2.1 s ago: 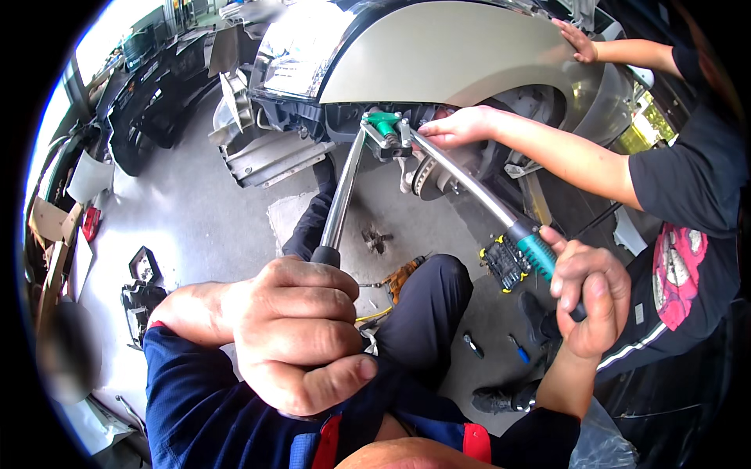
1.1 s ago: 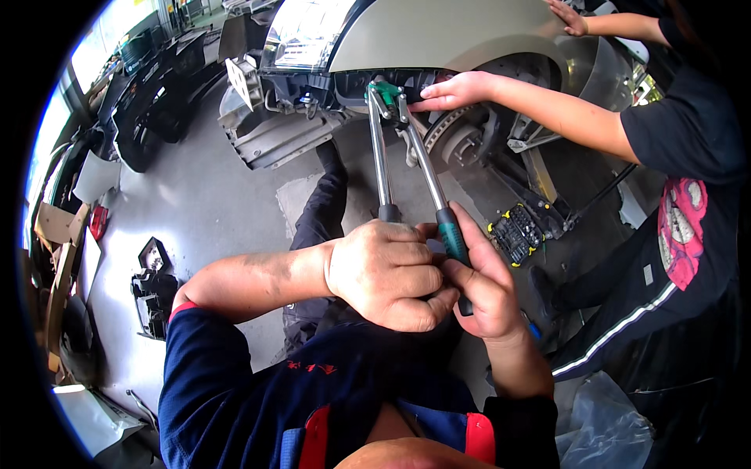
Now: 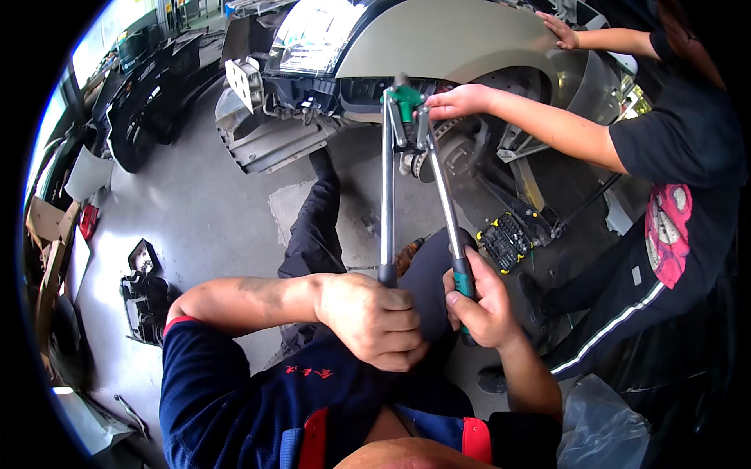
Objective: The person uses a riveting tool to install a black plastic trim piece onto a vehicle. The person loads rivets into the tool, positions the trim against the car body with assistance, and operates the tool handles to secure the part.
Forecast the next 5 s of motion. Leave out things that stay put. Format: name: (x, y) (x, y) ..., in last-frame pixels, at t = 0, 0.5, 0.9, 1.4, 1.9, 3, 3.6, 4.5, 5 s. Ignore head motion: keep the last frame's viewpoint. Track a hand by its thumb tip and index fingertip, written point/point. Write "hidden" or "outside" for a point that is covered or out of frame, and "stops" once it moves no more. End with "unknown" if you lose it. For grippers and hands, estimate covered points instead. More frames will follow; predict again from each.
green long-handled riveter: (406, 100) (423, 162) (352, 186) (353, 228) (332, 234) (330, 222) (327, 226) (328, 223) (332, 216)
small silver rivet: hidden hidden hidden hidden hidden (357, 231) (343, 209) hidden hidden
left hand: (405, 336)/(414, 335) (276, 239)/(287, 239) (279, 238)/(287, 233) (366, 232)/(384, 200) (345, 217)/(355, 219) (334, 219)/(337, 216) (340, 227)/(338, 220) (330, 233)/(330, 210) (290, 237)/(283, 232)
right hand: (450, 293)/(455, 249) (492, 234)/(499, 234) (455, 216)/(463, 215) (418, 252)/(423, 246) (380, 248)/(382, 236) (358, 237)/(362, 235) (352, 207)/(347, 204) (342, 208)/(343, 207) (346, 194)/(341, 195)

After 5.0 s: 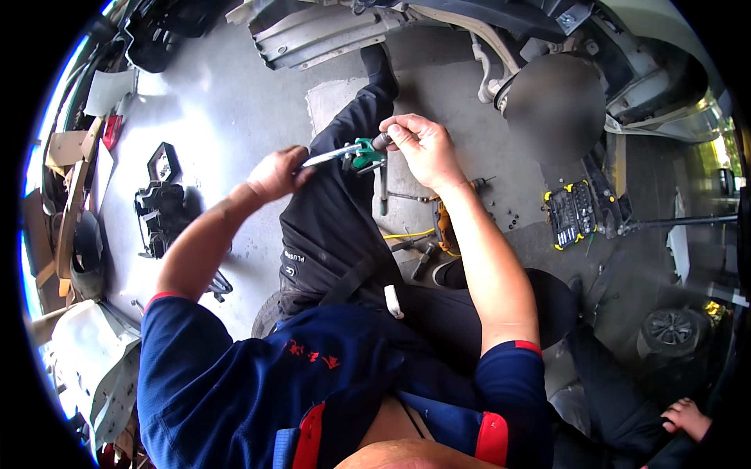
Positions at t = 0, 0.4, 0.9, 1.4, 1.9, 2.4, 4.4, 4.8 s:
green long-handled riveter: (365, 152) (344, 135) (362, 126) (440, 109) (570, 138) (575, 103) (565, 36) (566, 31)
small silver rivet: hidden hidden (406, 105) (492, 45) (616, 45) (606, 15) hidden hidden
left hand: (307, 168)/(298, 161) (274, 133)/(269, 122) (297, 150)/(275, 147) (361, 170)/(338, 181) (480, 225)/(451, 246) (506, 220)/(477, 252) unknown
right hand: (387, 129)/(380, 130) (375, 119)/(365, 115) (410, 104)/(386, 88) (522, 143)/(550, 31) (524, 339)/(553, 308) (505, 322)/(532, 293) (660, 333)/(683, 286) (668, 327)/(687, 279)

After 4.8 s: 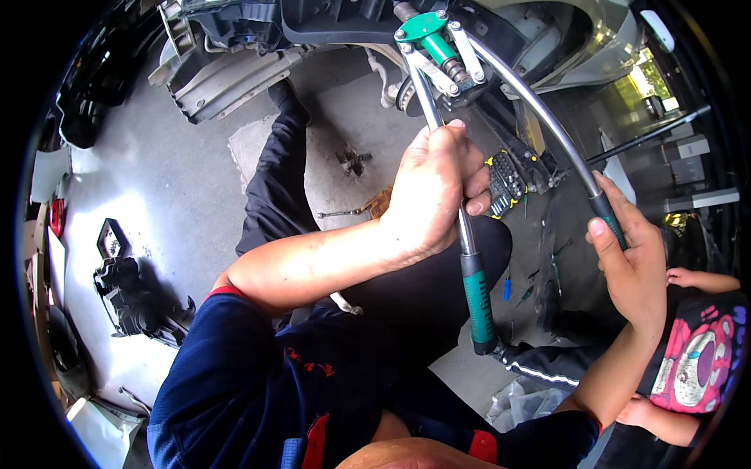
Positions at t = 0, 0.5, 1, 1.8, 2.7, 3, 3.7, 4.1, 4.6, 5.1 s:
green long-handled riveter: (424, 29) (427, 21) (432, 15) outside (423, 6) (429, 13) outside outside outside (413, 14)
left hand: (455, 124)/(459, 148) (487, 120)/(495, 131) (468, 284)/(485, 279) (226, 382)/(226, 338) (531, 330)/(540, 328) (229, 390)/(231, 323) (434, 353)/(428, 357) (399, 430)/(418, 364) (625, 229)/(677, 174) (608, 195)/(612, 171)
right hand: (597, 221)/(600, 179) (635, 172)/(642, 151) (624, 179)/(617, 175) (615, 124)/(623, 124) (626, 224)/(625, 211) (623, 163)/(628, 149) (701, 179)/(690, 146) (731, 274)/(719, 225) (725, 297)/(719, 258) (571, 94)/(549, 57)

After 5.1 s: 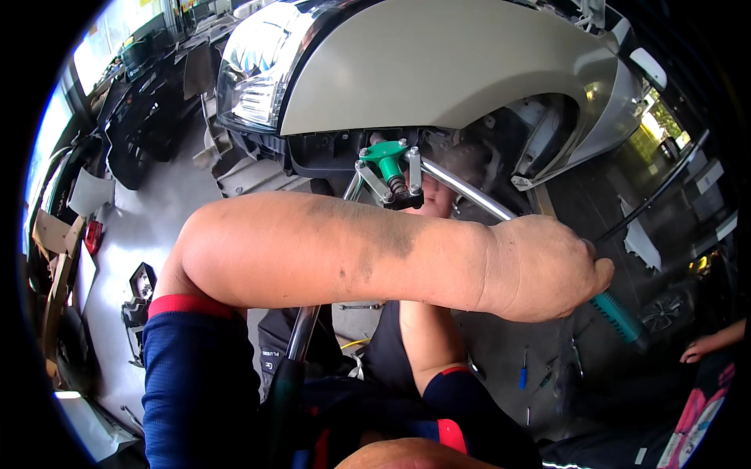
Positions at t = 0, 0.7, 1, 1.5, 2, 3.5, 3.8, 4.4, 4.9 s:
green long-handled riveter: (384, 154) (373, 154) (386, 153) (385, 152) (380, 152) (385, 164) (401, 168) (376, 184) (368, 191)
left hand: (566, 296)/(572, 270) (542, 292)/(554, 276) (555, 312)/(573, 283) (554, 354)/(555, 318) (522, 386)/(515, 356) (508, 353)/(473, 331) outside/(348, 434) outside/(249, 454) outside/(324, 455)
right hand: (541, 196)/(521, 160) (455, 188)/(432, 153) (464, 243)/(442, 200) (470, 209)/(446, 172) (462, 131)/(439, 103) (549, 462)/(537, 442) (562, 452)/(544, 432) (632, 276)/(628, 276) (654, 324)/(652, 323)

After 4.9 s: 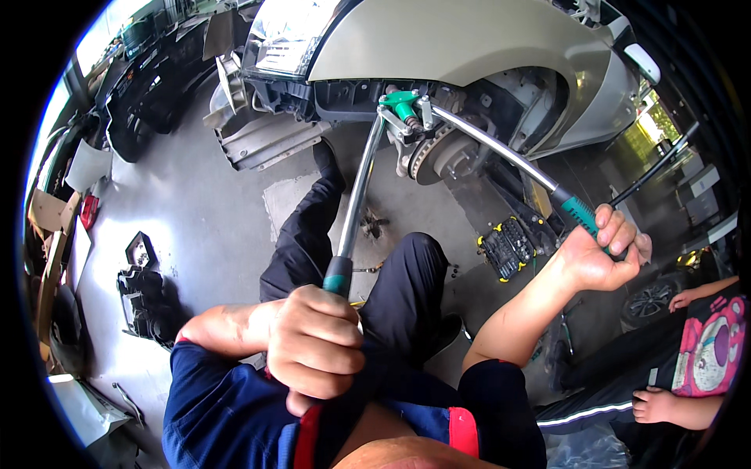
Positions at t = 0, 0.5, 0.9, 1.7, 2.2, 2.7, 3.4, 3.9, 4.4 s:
green long-handled riveter: (400, 101) (404, 97) (405, 101) (406, 100) (404, 102) (438, 127) (595, 244) (537, 222) (407, 238)
left hand: (311, 418)/(337, 368) (523, 365)/(502, 350) (434, 408)/(404, 370) (406, 381)/(389, 372) (486, 366)/(473, 351) (426, 403)/(422, 395) (368, 241)/(368, 236) (356, 322)/(357, 318) (316, 123)/(347, 125)
right hand: (637, 247)/(635, 244) (609, 330)/(596, 325) (635, 249)/(631, 247) (628, 244)/(628, 247) (564, 347)/(545, 331) (465, 356)/(460, 298) (571, 324)/(572, 327) (453, 301)/(457, 262) (379, 254)/(385, 255)

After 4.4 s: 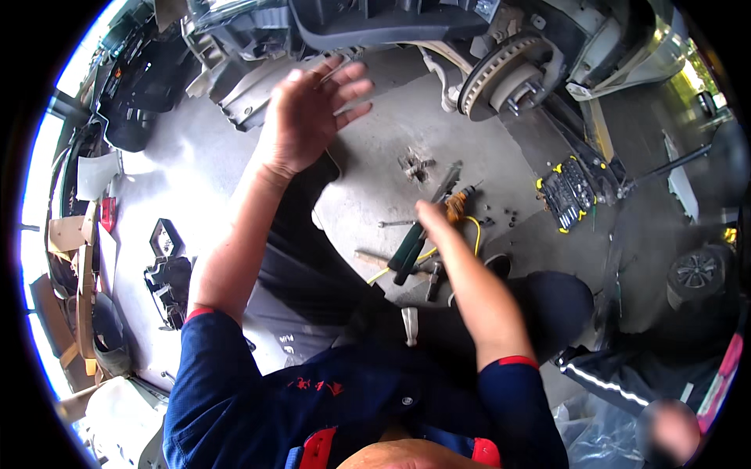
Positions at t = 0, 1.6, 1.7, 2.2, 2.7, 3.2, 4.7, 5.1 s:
green long-handled riveter: (448, 184) (374, 163) (376, 159) (456, 142) (490, 149) (459, 139) stops
orange corded drill: (455, 205) (455, 205) (455, 205) (455, 205) (455, 205) (441, 212) (471, 157) (471, 157)
left hand: (293, 67)/(348, 59) (352, 180)/(354, 186) (353, 178)/(355, 184) (409, 168)/(407, 173) (398, 201)/(395, 193) (395, 231)/(395, 232) (359, 191)/(364, 182) (359, 186)/(364, 180)
right hand: (417, 206)/(424, 205) (351, 200)/(355, 201) (360, 195)/(364, 195) (424, 180)/(420, 187) (440, 156)/(436, 160) (425, 253)/(435, 248) (427, 247)/(427, 247) (402, 261)/(403, 262)

